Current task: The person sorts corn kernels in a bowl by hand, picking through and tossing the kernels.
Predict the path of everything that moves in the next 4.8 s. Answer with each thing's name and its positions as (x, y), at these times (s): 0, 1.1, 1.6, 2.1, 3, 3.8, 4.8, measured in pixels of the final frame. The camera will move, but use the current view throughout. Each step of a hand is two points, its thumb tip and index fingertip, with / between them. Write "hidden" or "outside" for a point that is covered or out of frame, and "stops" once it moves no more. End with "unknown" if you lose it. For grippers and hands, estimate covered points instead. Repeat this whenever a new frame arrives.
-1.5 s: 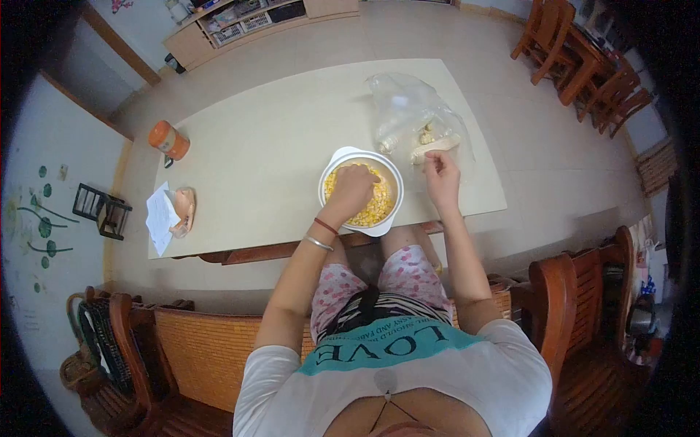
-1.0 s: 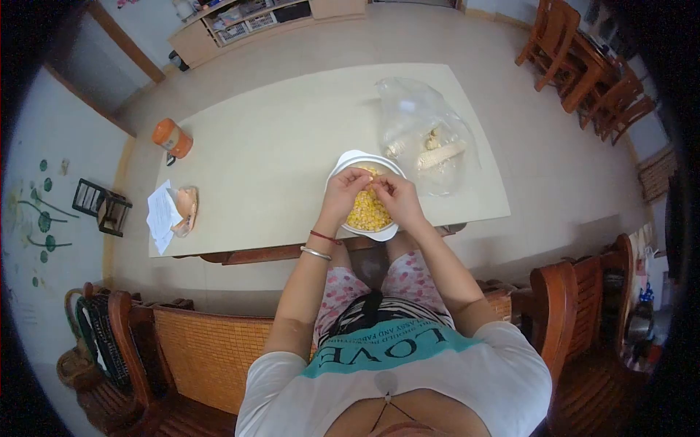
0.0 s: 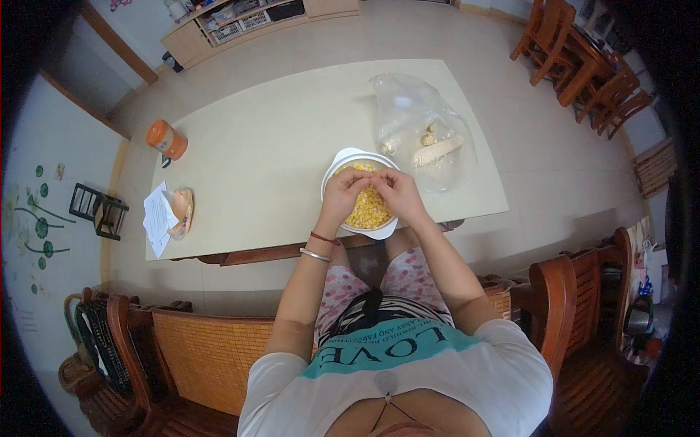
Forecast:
left hand: (367, 181)/(371, 177) (369, 181)/(370, 178) (370, 180)/(369, 180) (371, 182)/(369, 182) (374, 179)/(378, 176) (389, 191)/(390, 188) (389, 193)/(386, 192)
right hand: (375, 181)/(374, 181) (375, 182)/(373, 181) (377, 182)/(375, 182) (376, 184)/(377, 183) (452, 154)/(452, 157) (451, 165)/(451, 164) (439, 170)/(437, 165)

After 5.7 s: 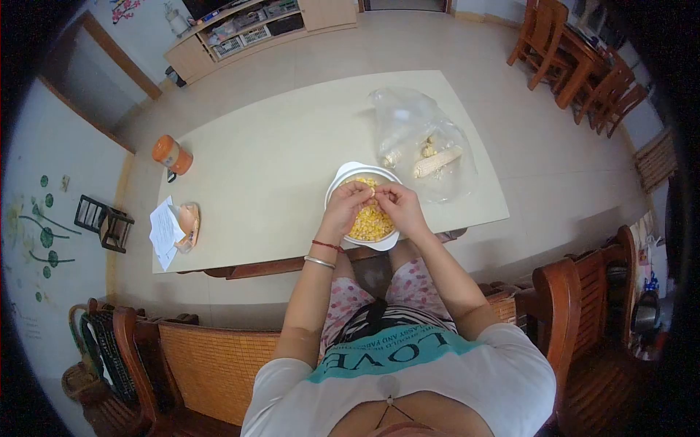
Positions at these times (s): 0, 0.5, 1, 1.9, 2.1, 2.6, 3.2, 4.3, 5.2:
left hand: (367, 189)/(368, 189) (372, 191)/(371, 191) (383, 202)/(384, 192) (373, 198)/(375, 193) (375, 197)/(375, 193) (371, 193)/(376, 190) (355, 187)/(357, 185) (358, 191)/(359, 188) (344, 184)/(349, 179)
right hand: (378, 195)/(376, 192) (382, 198)/(381, 197) (447, 173)/(447, 165) (410, 176)/(406, 171) (410, 177)/(405, 174) (429, 169)/(432, 167) (386, 190)/(382, 188) (376, 209)/(380, 207) (409, 170)/(408, 159)

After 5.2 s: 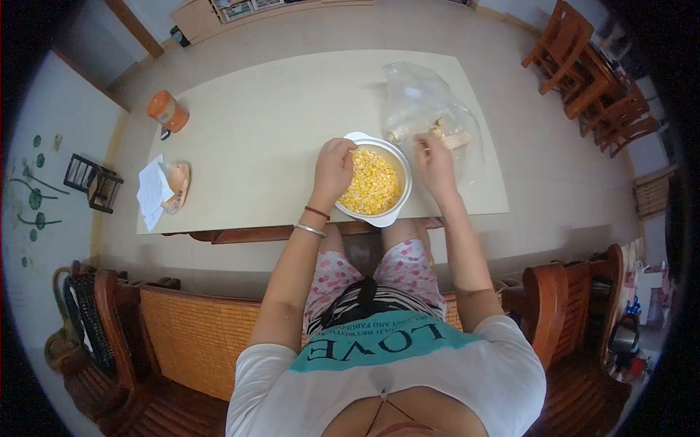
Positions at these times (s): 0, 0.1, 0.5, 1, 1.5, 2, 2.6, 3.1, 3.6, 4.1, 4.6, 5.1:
right hand: (419, 147)/(418, 137) (386, 159)/(379, 149) (382, 188)/(384, 187) (361, 161)/(354, 153) (350, 170)/(361, 170) (360, 172)/(363, 176) (363, 177)/(361, 181) (361, 175)/(360, 180) (361, 173)/(368, 186) (363, 161)/(365, 159) (343, 166)/(345, 165) (358, 182)/(353, 181)

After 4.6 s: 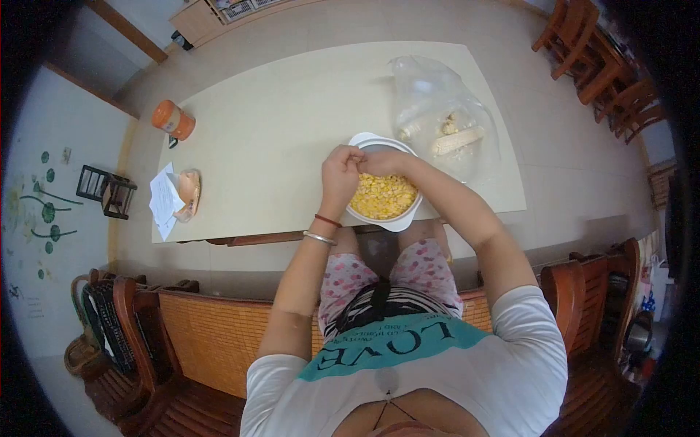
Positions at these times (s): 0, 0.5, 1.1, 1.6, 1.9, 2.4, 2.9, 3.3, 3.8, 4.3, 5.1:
right hand: (353, 168)/(356, 166) (370, 186)/(365, 184) (397, 185)/(394, 181) (405, 185)/(394, 180) (397, 211)/(391, 211) (401, 191)/(400, 193) (388, 184)/(378, 182) (386, 187)/(383, 186) (388, 201)/(389, 196) (347, 191)/(349, 185) (353, 196)/(352, 192)

